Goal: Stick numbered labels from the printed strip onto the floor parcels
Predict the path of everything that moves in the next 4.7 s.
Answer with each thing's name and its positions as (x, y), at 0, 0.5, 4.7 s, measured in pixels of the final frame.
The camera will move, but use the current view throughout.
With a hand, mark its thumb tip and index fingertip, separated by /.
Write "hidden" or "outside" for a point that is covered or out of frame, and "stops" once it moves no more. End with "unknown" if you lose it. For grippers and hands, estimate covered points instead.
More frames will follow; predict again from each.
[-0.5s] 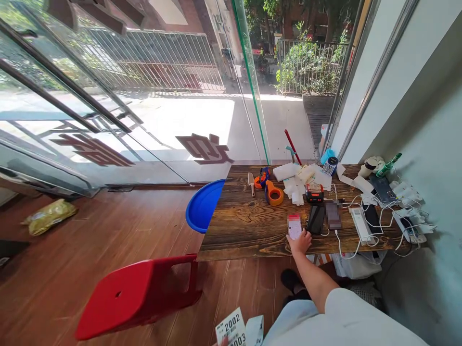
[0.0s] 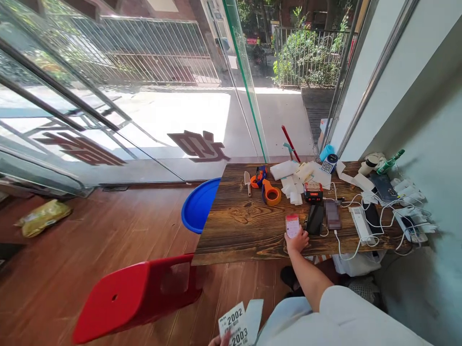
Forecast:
strip of numbered labels: hidden (260, 307) (320, 259)
smartphone with lit screen: (292, 227) (291, 242) (321, 232)
white charging cable: (348, 257) (348, 257) (341, 237)
right hand: (288, 234)/(300, 226) (285, 251)/(296, 239) (337, 233)/(332, 237)

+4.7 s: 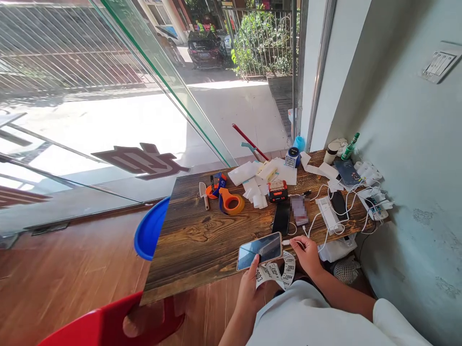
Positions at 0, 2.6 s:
strip of numbered labels: (274, 273) (246, 321)
smartphone with lit screen: (260, 251) (257, 241)
white charging cable: (307, 235) (304, 249)
left hand: (262, 252)/(263, 263) (236, 315)/(236, 313)
right hand: (290, 240)/(288, 244) (253, 254)/(264, 236)

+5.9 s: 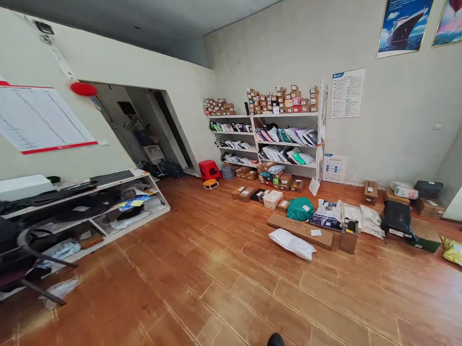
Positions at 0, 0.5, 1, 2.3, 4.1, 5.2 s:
strip of numbered labels: hidden (248, 221) (235, 185) (258, 193) hidden (256, 201)

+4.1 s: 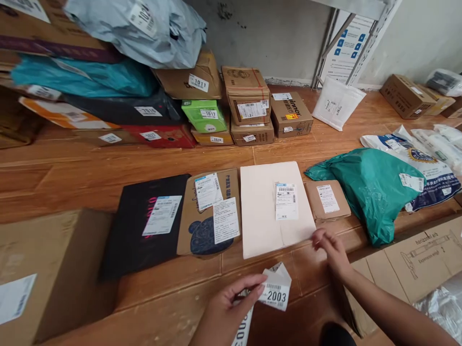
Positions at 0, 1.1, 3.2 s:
strip of numbered labels: hidden (271, 297) (268, 311)
right hand: (318, 237)/(312, 239) (287, 271)/(283, 278) (278, 292)/(279, 286)

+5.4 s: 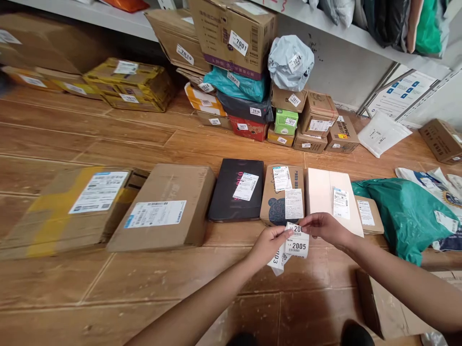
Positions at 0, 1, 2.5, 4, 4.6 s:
strip of numbered labels: (292, 247) (262, 278) (243, 261) (227, 277) (220, 304)
numbered label 2004: (297, 230) (284, 231) stops
numbered label 2005: (297, 247) (269, 264) (243, 244) hidden (240, 225)
numbered label 2006: hidden (264, 280) (239, 255) (221, 255) (213, 281)
left hand: (297, 231)/(295, 238) (268, 269)/(261, 276) (244, 240)/(241, 250) (225, 255)/(229, 256) (226, 280)/(224, 280)
right hand: (300, 233)/(299, 227) (286, 229)/(292, 231) (248, 239)/(249, 241) (222, 256)/(229, 250) (226, 272)/(231, 269)

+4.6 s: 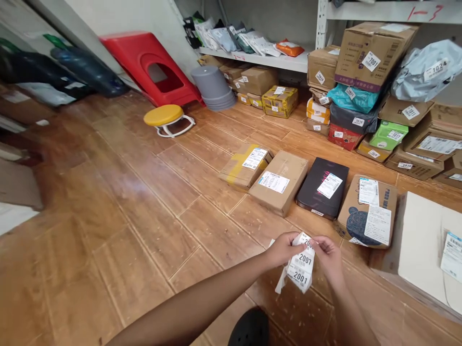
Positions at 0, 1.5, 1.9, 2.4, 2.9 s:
strip of numbered labels: (299, 264) (245, 265) (251, 247) (258, 248) (260, 245)
numbered label 2006: (305, 242) (275, 213) (264, 211) stops
left hand: (310, 248)/(303, 249) (252, 259)/(255, 259) (251, 238)/(254, 239) (260, 231)/(262, 230) (260, 227)/(262, 226)
right hand: (309, 243)/(309, 244) (276, 210)/(280, 214) (259, 228)/(259, 231) (260, 234)/(261, 237) (262, 233)/(263, 237)

